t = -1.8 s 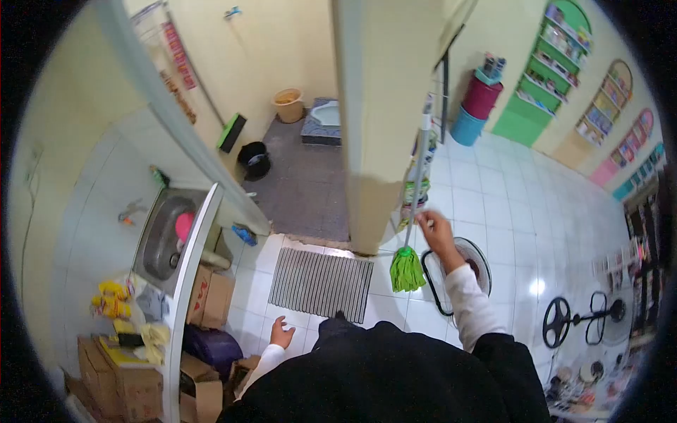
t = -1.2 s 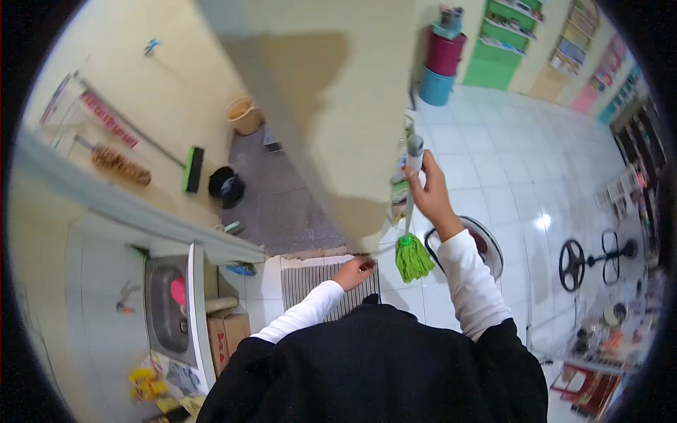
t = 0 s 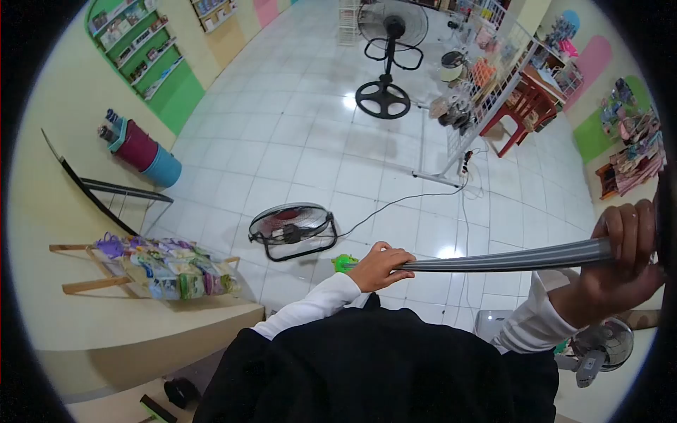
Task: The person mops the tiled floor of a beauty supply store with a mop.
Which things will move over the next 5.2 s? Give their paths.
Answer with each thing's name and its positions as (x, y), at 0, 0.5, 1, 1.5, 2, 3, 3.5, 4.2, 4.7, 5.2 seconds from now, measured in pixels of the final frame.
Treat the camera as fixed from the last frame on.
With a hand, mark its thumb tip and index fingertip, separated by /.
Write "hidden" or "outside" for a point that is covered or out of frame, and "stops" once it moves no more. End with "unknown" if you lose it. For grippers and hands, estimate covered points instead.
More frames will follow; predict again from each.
mop with green head and grey handle: (417, 265) (433, 111) (365, 21) (322, 7) (291, 9) outside outside outside outside outside
left hand: (411, 278)/(414, 263) (431, 160)/(432, 145) (366, 75)/(365, 66) (324, 54)/(320, 50) (295, 47)/(291, 53) (295, 5)/(290, 9) outside outside outside outside

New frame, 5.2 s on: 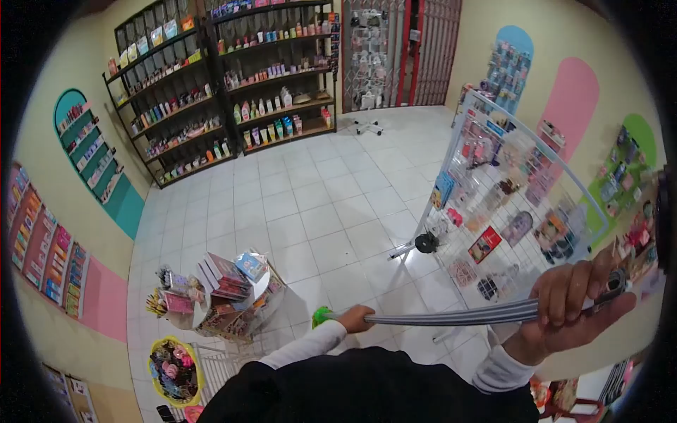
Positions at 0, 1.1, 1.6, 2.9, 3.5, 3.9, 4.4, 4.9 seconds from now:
mop with green head and grey handle: (379, 318) (367, 96) (375, 74) (420, 60) (434, 58) (440, 56) (444, 53) (452, 55)
left hand: (374, 323)/(369, 319) (371, 130)/(367, 130) (383, 100)/(376, 101) (425, 78)/(421, 78) (438, 73)/(434, 73) (442, 70)/(439, 70) (447, 67)/(444, 66) (455, 65)/(452, 66)
right hand: (626, 294)/(594, 288) (409, 51)/(400, 55) (396, 42)/(391, 46) (426, 41)/(424, 44) (437, 42)/(436, 44) (444, 41)/(442, 43) (444, 39)/(444, 41) (451, 43)/(451, 44)

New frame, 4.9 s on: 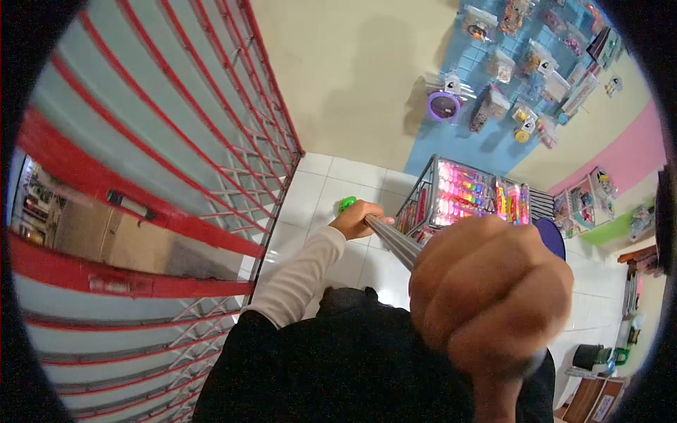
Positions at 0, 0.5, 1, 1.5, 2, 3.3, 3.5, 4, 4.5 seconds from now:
mop with green head and grey handle: (379, 226) (377, 145) (380, 158) (391, 161) (381, 181) (389, 189) (390, 176) (376, 157) (332, 135)
left hand: (392, 221)/(372, 225) (395, 180)/(386, 176) (398, 181)/(385, 180) (406, 184)/(395, 184) (391, 195)/(387, 194) (394, 202)/(390, 202) (394, 194)/(393, 192) (381, 178)/(380, 173) (352, 158)/(342, 162)
right hand: outside/(461, 362) (379, 101)/(375, 119) (371, 148)/(378, 159) (398, 145)/(398, 167) (368, 199)/(373, 203) (417, 194)/(412, 214) (422, 172)/(419, 192) (399, 145)/(393, 168) (348, 82)/(351, 113)

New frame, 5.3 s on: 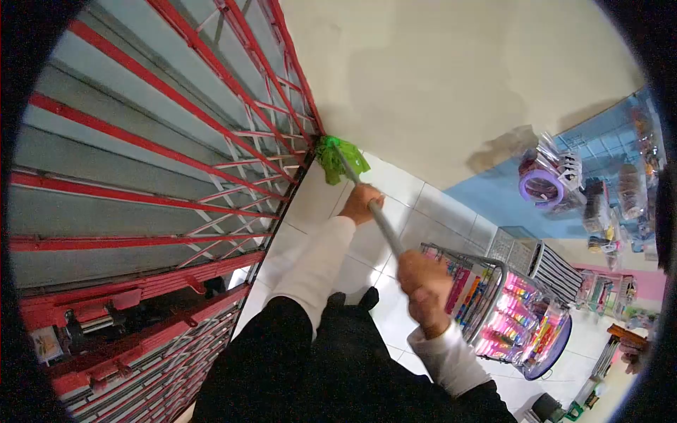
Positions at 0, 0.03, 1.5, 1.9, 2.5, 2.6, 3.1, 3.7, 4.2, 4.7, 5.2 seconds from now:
mop with green head and grey handle: (378, 214) (380, 210) (302, 231) (271, 246) (240, 330) (240, 330) (245, 283) (264, 245) (213, 308) (246, 333) (313, 270)
left hand: (382, 201)/(374, 203) (385, 199)/(377, 203) (348, 207)/(340, 211) (329, 223)/(320, 232) (264, 322)/(262, 327) (263, 322)/(261, 327) (297, 255)/(290, 265) (314, 215)/(306, 224) (268, 286)/(265, 296) (267, 323)/(264, 327) (353, 241)/(340, 253)
right hand: (418, 291)/(414, 296) (426, 286)/(421, 294) (257, 341)/(299, 336) (184, 350)/(240, 352) (225, 324)/(247, 335) (224, 323)/(246, 336) (178, 364)/(233, 371) (219, 353)/(237, 343) (121, 334)/(166, 348) (238, 335)/(249, 343) (293, 394)/(331, 388)

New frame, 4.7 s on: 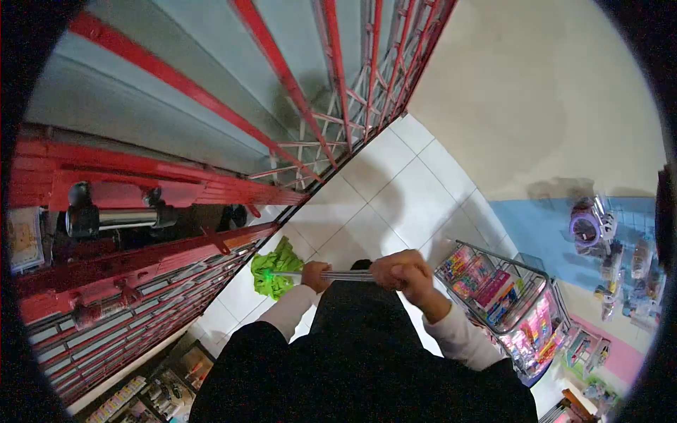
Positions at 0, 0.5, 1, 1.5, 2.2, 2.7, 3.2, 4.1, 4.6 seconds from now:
mop with green head and grey handle: (333, 275) (494, 220) (485, 188) (495, 198) (353, 285) (494, 296) (514, 291) (319, 414) outside
left hand: (332, 270)/(326, 274) (477, 211)/(462, 218) (479, 178)/(471, 181) (485, 189)/(470, 195) (344, 280)/(337, 283) (475, 275)/(463, 278) (510, 262)/(497, 264) (343, 360)/(335, 359) outside
right hand: (393, 272)/(394, 284) (599, 277)/(587, 286) (509, 275)/(519, 267) (601, 240)/(576, 258) (421, 268)/(420, 290) (593, 326)/(577, 339) (564, 378)/(557, 368) outside unknown

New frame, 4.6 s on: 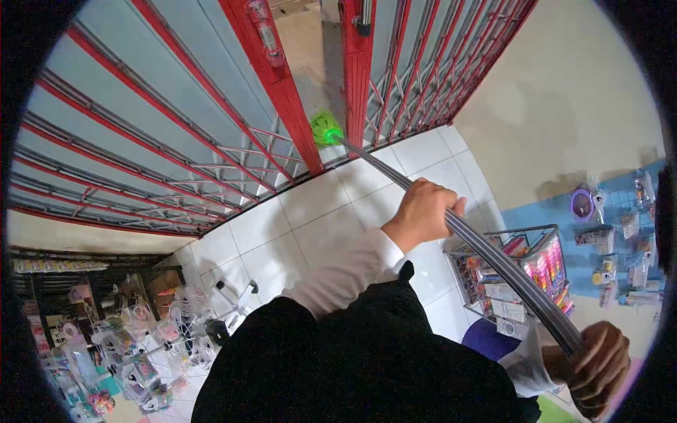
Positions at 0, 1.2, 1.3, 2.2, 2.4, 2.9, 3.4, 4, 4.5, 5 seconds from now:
mop with green head and grey handle: (402, 181) (441, 204) (461, 212) (415, 236) (402, 213) (377, 214) (389, 255) (291, 282) (230, 267) (281, 285)
left hand: (463, 202)/(441, 213) (430, 186)/(408, 191) (446, 189)/(423, 194) (427, 235)/(414, 237) (410, 213)/(400, 217) (389, 213)/(380, 218) (409, 252)/(396, 255) (317, 268)/(313, 273) (253, 256)/(249, 261) (328, 262)/(319, 272)

